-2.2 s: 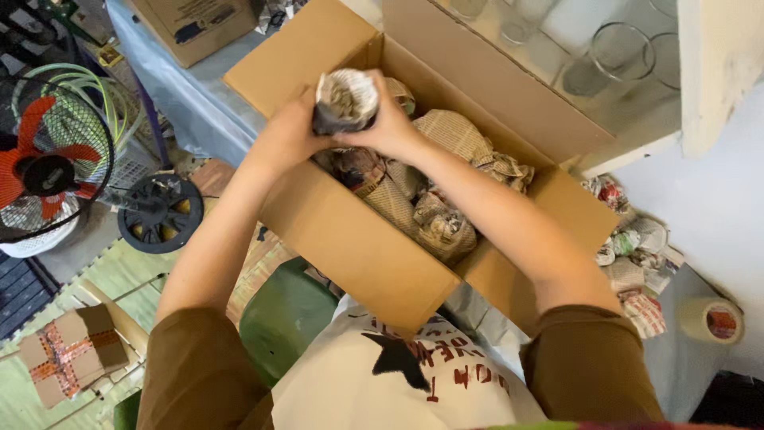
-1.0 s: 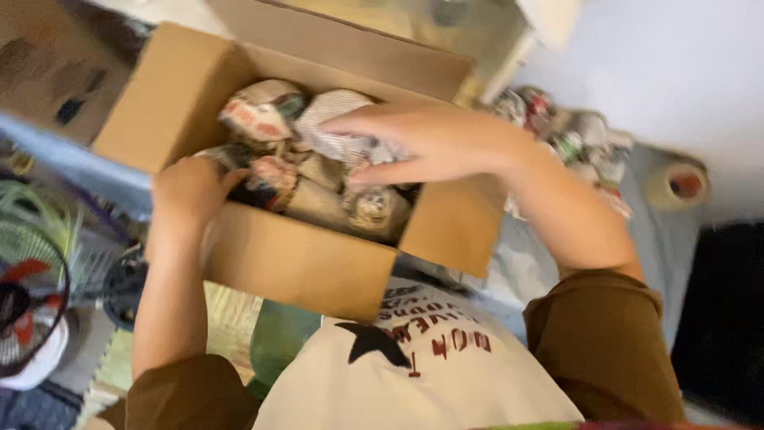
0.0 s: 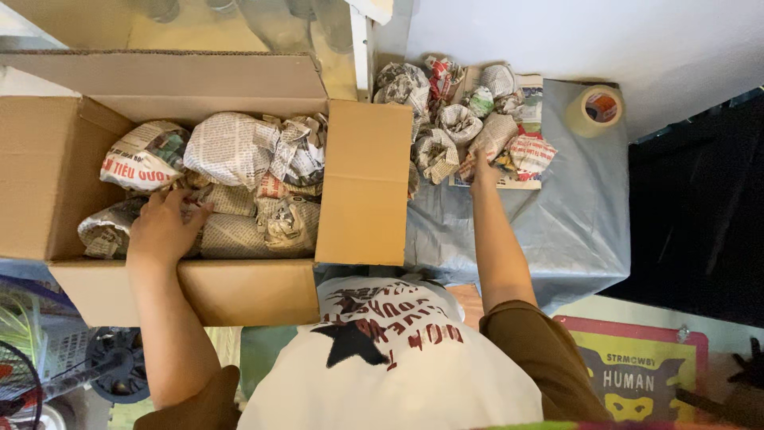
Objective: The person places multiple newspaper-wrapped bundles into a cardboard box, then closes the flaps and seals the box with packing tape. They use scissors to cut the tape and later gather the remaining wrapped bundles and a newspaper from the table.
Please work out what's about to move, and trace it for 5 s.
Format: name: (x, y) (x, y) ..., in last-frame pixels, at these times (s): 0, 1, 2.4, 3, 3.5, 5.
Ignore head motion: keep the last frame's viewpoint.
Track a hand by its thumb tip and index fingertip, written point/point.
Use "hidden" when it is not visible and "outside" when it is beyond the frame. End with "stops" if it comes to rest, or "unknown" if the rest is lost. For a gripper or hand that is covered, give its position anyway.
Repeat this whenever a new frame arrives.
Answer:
dark gray newspaper bundle: (107, 231) (124, 212) stops
long red-tipped newspaper bundle: (488, 145) (387, 104) (112, 91) (93, 99) (98, 160) (149, 162)
left hand: (211, 208)/(186, 194) (307, 246)/(290, 196) (85, 105)/(103, 106) (69, 102)/(35, 86) (73, 161)/(45, 143) (120, 154)/(80, 162)
right hand: (479, 135)/(484, 150) (350, 159)/(362, 120) (169, 123)/(101, 46) (162, 124)/(89, 62) (168, 193)/(105, 166) (152, 145)/(174, 140)

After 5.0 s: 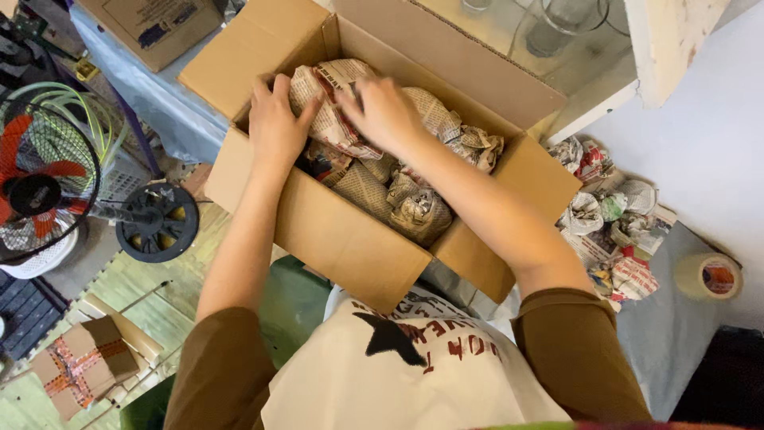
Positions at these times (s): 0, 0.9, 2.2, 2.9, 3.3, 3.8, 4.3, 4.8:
long red-tipped newspaper bundle: (331, 113) (385, 168) (397, 191) (397, 191) (397, 191) (399, 178) (390, 165) (387, 180)
ruffled newspaper bundle: hidden hidden (574, 241) (549, 241) (584, 267) (632, 241) (571, 263) (539, 260)
left hand: (321, 97)/(288, 85) (382, 147)/(363, 142) (419, 171)/(431, 124) (417, 171)/(434, 126) (421, 167)/(433, 122) (390, 188)/(404, 159) (397, 192)/(386, 183) (391, 188)/(387, 180)
right hand: (344, 102)/(358, 106) (408, 170)/(409, 159) (686, 276)/(684, 274) (562, 245)/(559, 232) (595, 276)/(588, 262) (655, 254)/(645, 216) (577, 264)/(574, 250) (559, 257)/(565, 255)

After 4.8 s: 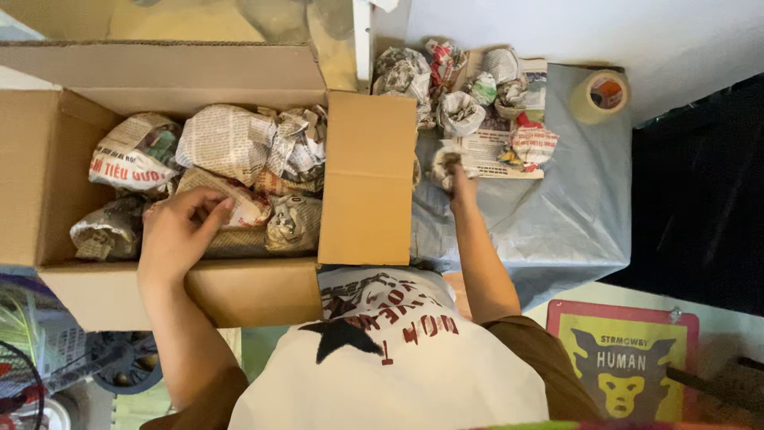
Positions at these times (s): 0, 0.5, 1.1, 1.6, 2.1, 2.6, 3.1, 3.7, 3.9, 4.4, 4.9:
ruffled newspaper bundle: (449, 165) (437, 145) stops
small beige newspaper bundle: (511, 97) (511, 97) (515, 82) (490, 32) (188, 147) (79, 119) (84, 107) (103, 120) stops
green-patched newspaper bundle: (482, 88) (482, 88) (482, 88) (482, 88) (482, 88) (482, 88) (482, 88) (482, 88) (482, 88) (479, 81) (505, 23)
left hand: (229, 205)/(223, 199) (230, 206)/(223, 199) (234, 193)/(228, 187) (232, 194)/(225, 190) (209, 189)/(200, 193) (82, 124)/(47, 96) (125, 142)/(85, 119) (160, 196)/(118, 144) (162, 193)/(126, 140) (167, 183)/(129, 131) (164, 176)/(116, 124)
right hand: (453, 155)/(460, 149) (483, 101)/(516, 111) (521, 69)/(543, 81) (492, 44)/outside (201, 165)/(167, 134) (58, 105)/(24, 101) (54, 113)/(42, 106) (221, 235)/(177, 210) (484, 45)/(477, 32) (459, 63)/(485, 83) (503, 23)/(544, 10)

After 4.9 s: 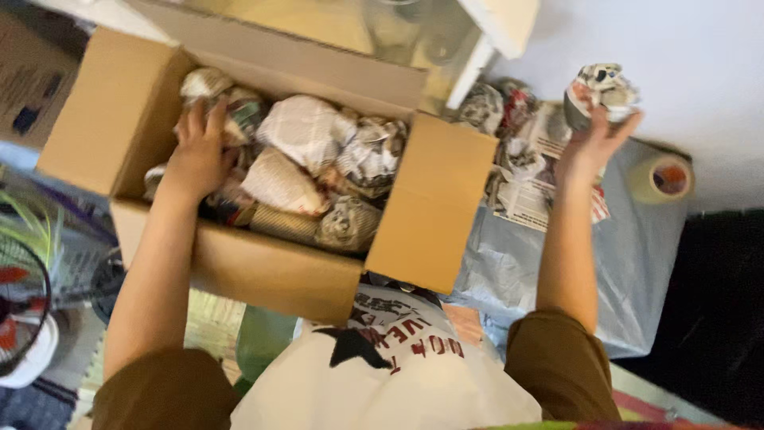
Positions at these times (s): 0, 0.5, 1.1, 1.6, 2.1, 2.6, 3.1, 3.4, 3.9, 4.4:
ruffled newspaper bundle: (501, 189) hidden hidden hidden hidden (480, 188) (489, 190) (477, 189) (507, 215) (526, 209)
green-patched newspaper bundle: (599, 97) (242, 130) (230, 146) (234, 140) (243, 158) stops
left hand: (237, 152)/(213, 94) (200, 122)/(188, 116) (216, 144)/(208, 127) (240, 152)/(228, 122) (264, 164)/(225, 131) (290, 186)/(289, 144) stops
right hand: (604, 100)/(645, 97) (248, 178)/(210, 109) (246, 165)/(222, 125) (230, 161)/(235, 135) (607, 117)/(584, 115) (471, 186)/(478, 179) (479, 202)/(484, 188) (486, 184)/(493, 172) (519, 216)/(528, 211) (540, 201)/(579, 198)

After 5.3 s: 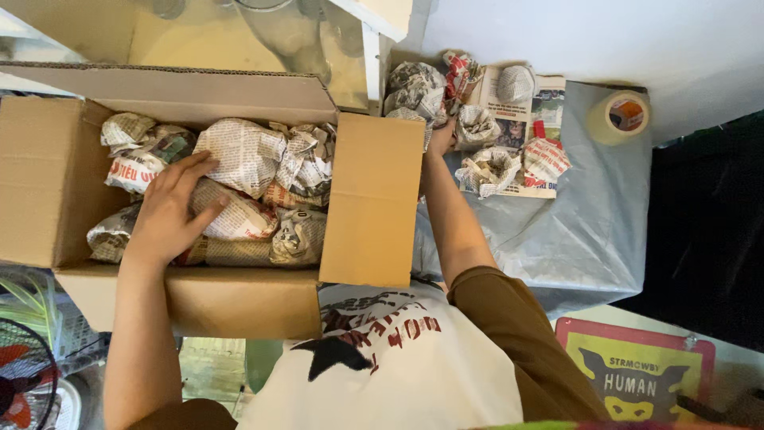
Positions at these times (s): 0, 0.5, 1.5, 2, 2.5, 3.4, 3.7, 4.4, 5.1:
slim red-marked newspaper bundle: (451, 138) (472, 109) (309, 201) (316, 207) (312, 203) (316, 201) (310, 190) stops
large red and yellow marked newspaper bundle: (407, 118) hidden hidden hidden (440, 129) (460, 130) (499, 121) (199, 204) outside
left hand: (223, 203)/(212, 162) (223, 202)/(210, 163) (292, 193)/(291, 193) (295, 206)/(300, 200) (303, 209)/(308, 196) (302, 205)/(306, 190) (301, 192)/(297, 179) (187, 260)/(175, 229) outside
right hand: (427, 106)/(456, 99) (478, 124)/(476, 122) (318, 213)/(329, 204) (423, 134)/(416, 138) (438, 112)/(429, 120) (460, 148)/(465, 149) (498, 165)/(520, 156) (254, 232)/(225, 187) (27, 205)/outside

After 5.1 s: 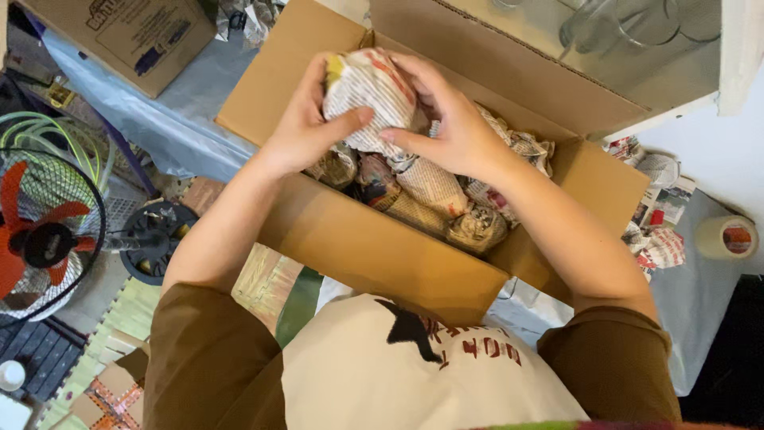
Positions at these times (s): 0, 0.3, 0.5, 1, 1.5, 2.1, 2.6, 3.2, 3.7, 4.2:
large red and yellow marked newspaper bundle: (369, 98) (352, 114) (351, 123) (363, 142) (363, 147) (362, 142) (354, 160) (339, 179) (349, 185) (340, 180)
left hand: (369, 114)/(360, 59) (339, 130)/(342, 74) (329, 132)/(334, 91) (343, 115)/(359, 92) (345, 127)/(346, 116) (340, 133)/(348, 112) (349, 142)/(346, 122) (329, 170)/(337, 145) (355, 186)/(352, 133) (239, 150)/(186, 129)
right hand: (386, 142)/(398, 56) (347, 142)/(351, 93) (351, 148)/(361, 108) (370, 168)/(363, 121) (368, 174)/(363, 129) (359, 171)/(355, 123) (363, 134)/(358, 123) (347, 180)/(348, 144) (348, 166)/(356, 152) (580, 223)/(644, 203)

